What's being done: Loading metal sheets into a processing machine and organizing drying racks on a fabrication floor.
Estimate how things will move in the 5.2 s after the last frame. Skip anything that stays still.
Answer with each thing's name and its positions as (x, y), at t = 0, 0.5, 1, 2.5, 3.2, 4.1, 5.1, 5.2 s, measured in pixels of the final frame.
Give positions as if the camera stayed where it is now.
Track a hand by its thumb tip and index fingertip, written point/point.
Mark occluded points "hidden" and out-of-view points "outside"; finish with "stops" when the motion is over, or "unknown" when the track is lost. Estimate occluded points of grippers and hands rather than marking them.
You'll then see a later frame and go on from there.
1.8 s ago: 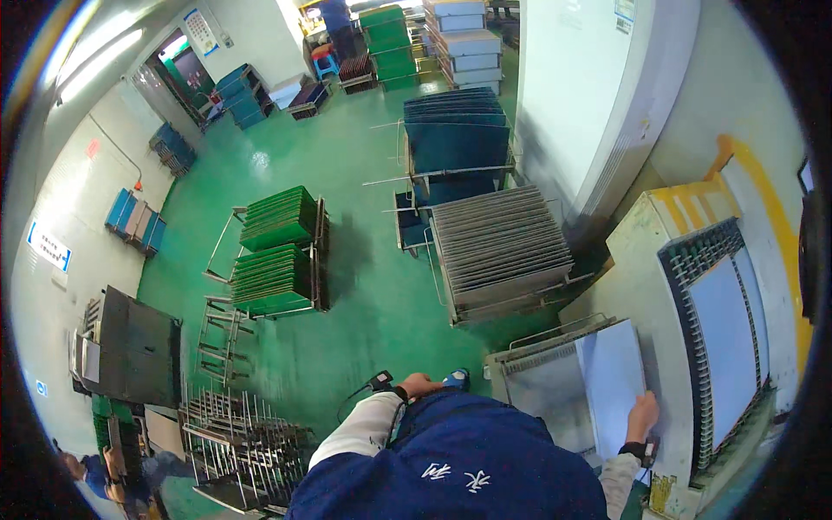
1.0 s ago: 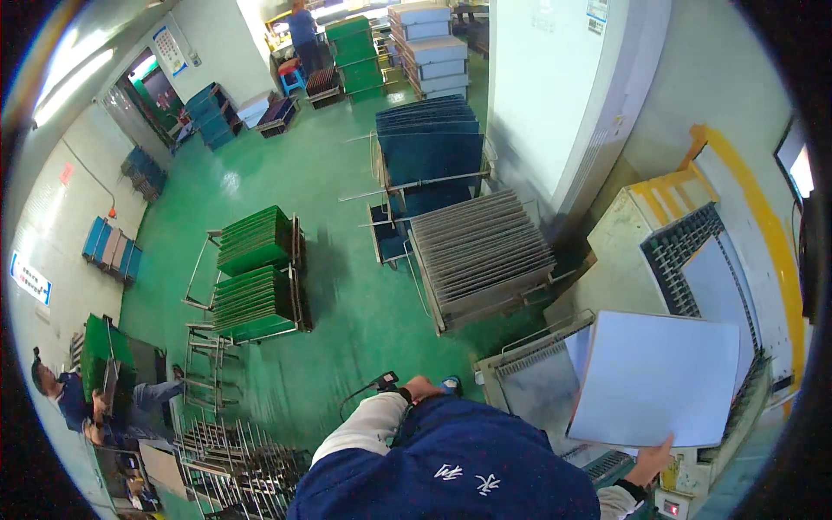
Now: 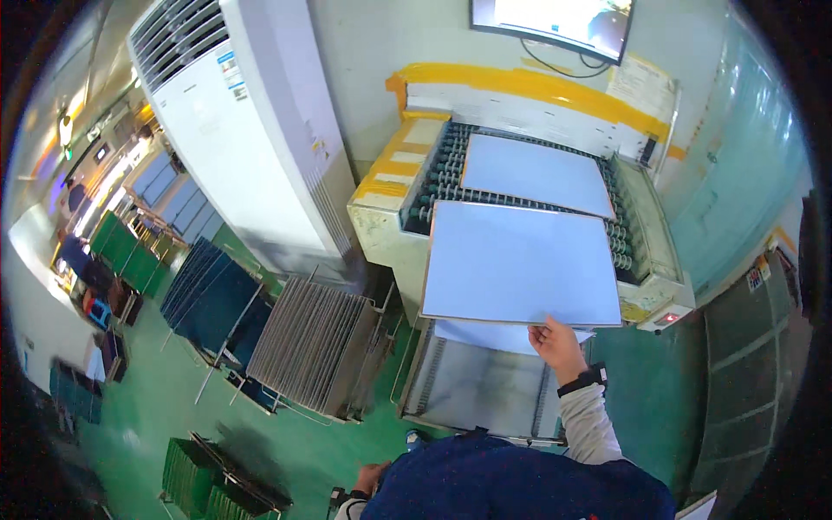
pale blue metal sheet: (520, 263) (542, 240) (548, 221) (558, 152) stops
pale blue metal sheet: hidden hidden hidden (480, 334) (481, 335) (509, 294) (538, 252) (552, 246)
right hand: (551, 316)/(543, 318) (553, 296)/(546, 300) (556, 278)/(549, 283) (514, 323)/(517, 320) (537, 298)/(539, 291) (576, 315)/(566, 313) (546, 311)/(538, 317) (550, 305)/(543, 313)

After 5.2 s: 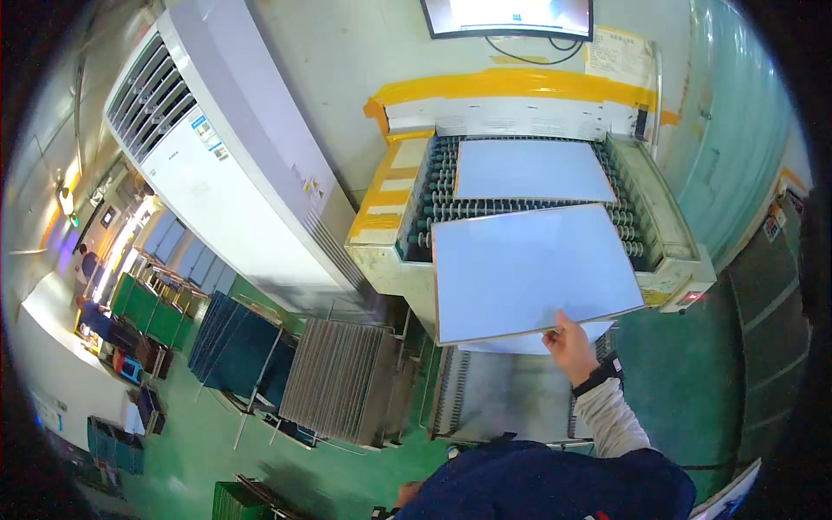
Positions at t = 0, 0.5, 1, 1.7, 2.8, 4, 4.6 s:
pale blue metal sheet: (536, 273) (548, 247) (543, 238) (520, 217) stops
pale blue metal sheet: hidden hidden hidden hidden (515, 336) (522, 309) (523, 282)
left hand: (426, 489)/(425, 479) (426, 483)/(424, 490) (421, 488)/(417, 494) (398, 456)/(401, 456) outside outside outside
right hand: (562, 311)/(556, 320) (564, 290)/(559, 299) (556, 283)/(550, 288) (541, 290)/(535, 301) (525, 331)/(527, 321) (564, 287)/(565, 275) (587, 311)/(577, 314)

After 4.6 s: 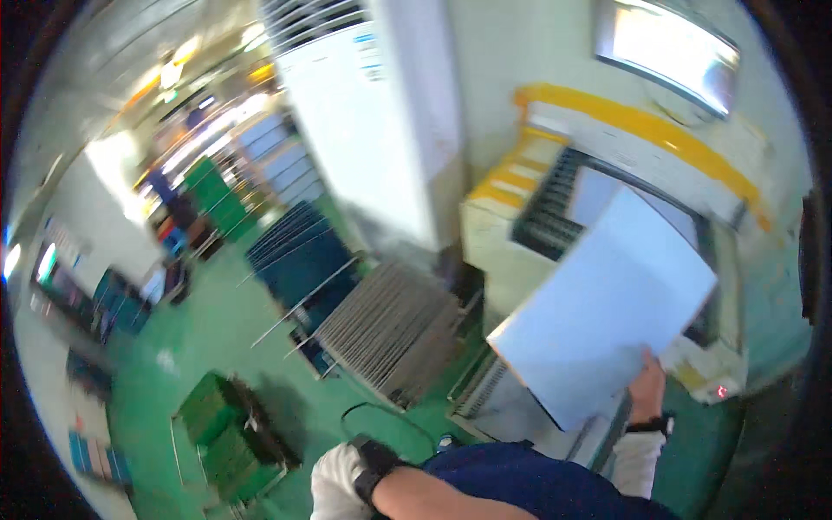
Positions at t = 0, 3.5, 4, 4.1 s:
pale blue metal sheet: (603, 307) (671, 194) stops
right hand: (646, 356)/(637, 356) (601, 333)/(598, 337) (588, 346)/(592, 347) (589, 348)/(593, 348)

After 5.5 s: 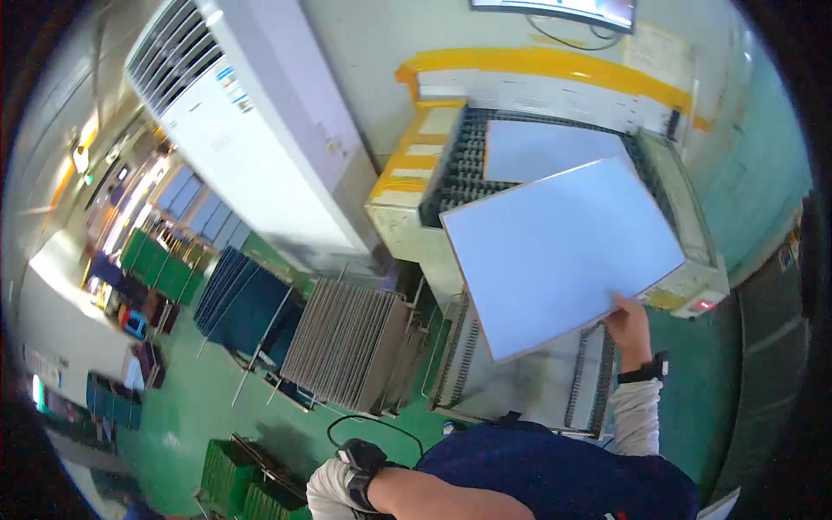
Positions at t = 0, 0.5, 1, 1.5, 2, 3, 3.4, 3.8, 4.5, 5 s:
pale blue metal sheet: (562, 253) (580, 248) (574, 225) (572, 215) (571, 207) (583, 219) stops
left hand: outside outside outside outside outside (439, 394)/(436, 399) (442, 380)/(431, 363) (442, 378)/(426, 350) (437, 400)/(419, 372) (431, 417)/(412, 389)
right hand: (621, 293)/(619, 291) (607, 299)/(606, 299) (592, 281)/(591, 283) (587, 270)/(585, 277) (589, 262)/(585, 268) (592, 404)/(587, 411) (555, 442)/(551, 454) (551, 444)/(558, 450) (558, 445)/(560, 455) (567, 434)/(571, 433)

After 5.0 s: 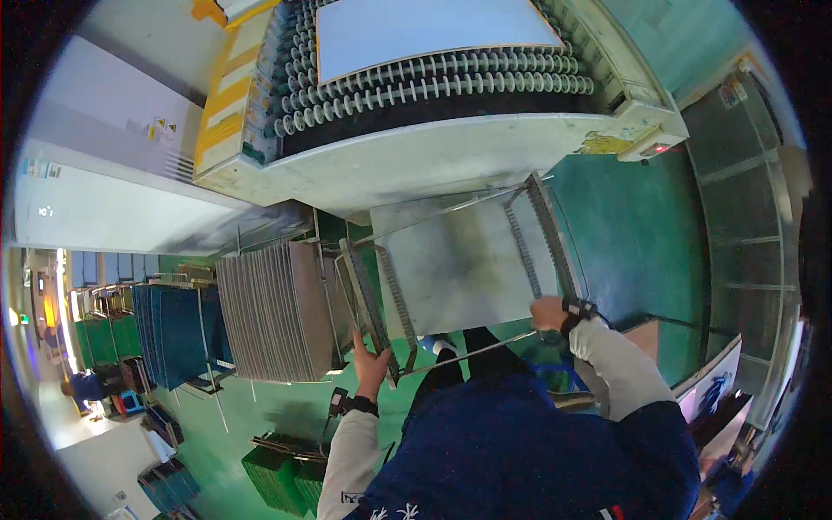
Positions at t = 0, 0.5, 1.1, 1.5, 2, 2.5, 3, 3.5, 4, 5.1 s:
slotted metal drying rack: (458, 279) (450, 294) (450, 297) (455, 306) (458, 306) (456, 303) (453, 304) (451, 307) (450, 310) (460, 311)
left hand: (387, 352)/(354, 333) (401, 383)/(366, 372) (405, 385)/(368, 374) (398, 388)/(365, 375) (385, 372)/(354, 347) (385, 373)/(355, 348) (386, 371)/(355, 346) (386, 370)/(355, 347) (386, 368)/(357, 345) (387, 361)/(359, 343)
right hand: (538, 317)/(542, 314) (480, 205)/(481, 200) (476, 207)/(477, 202) (494, 216)/(495, 212) (521, 226)/(527, 223) (523, 230)/(525, 226) (522, 222)/(522, 220) (508, 219)/(519, 225) (520, 218)/(518, 217) (568, 227)/(571, 221)

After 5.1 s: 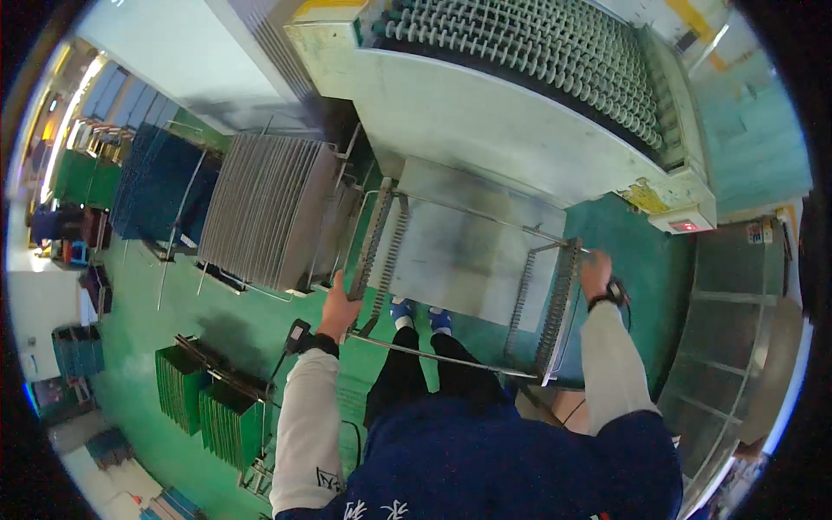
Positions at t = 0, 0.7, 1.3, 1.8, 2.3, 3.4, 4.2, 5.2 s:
slotted metal drying rack: (462, 279) (470, 300) (291, 406) (258, 467) (245, 491) (265, 511) (262, 499) (270, 493)
left hand: (357, 304)/(338, 274) (384, 342)/(385, 343) (293, 475)/(300, 471) (303, 519)/(307, 518) outside outside outside (293, 504)/(298, 505)
right hand: (579, 258)/(583, 255) (533, 301)/(528, 292) (337, 358)/(338, 343) (223, 428)/(235, 429) (190, 454)/(196, 453) (222, 494)/(224, 493) (219, 481)/(221, 479) (253, 487)/(256, 485)

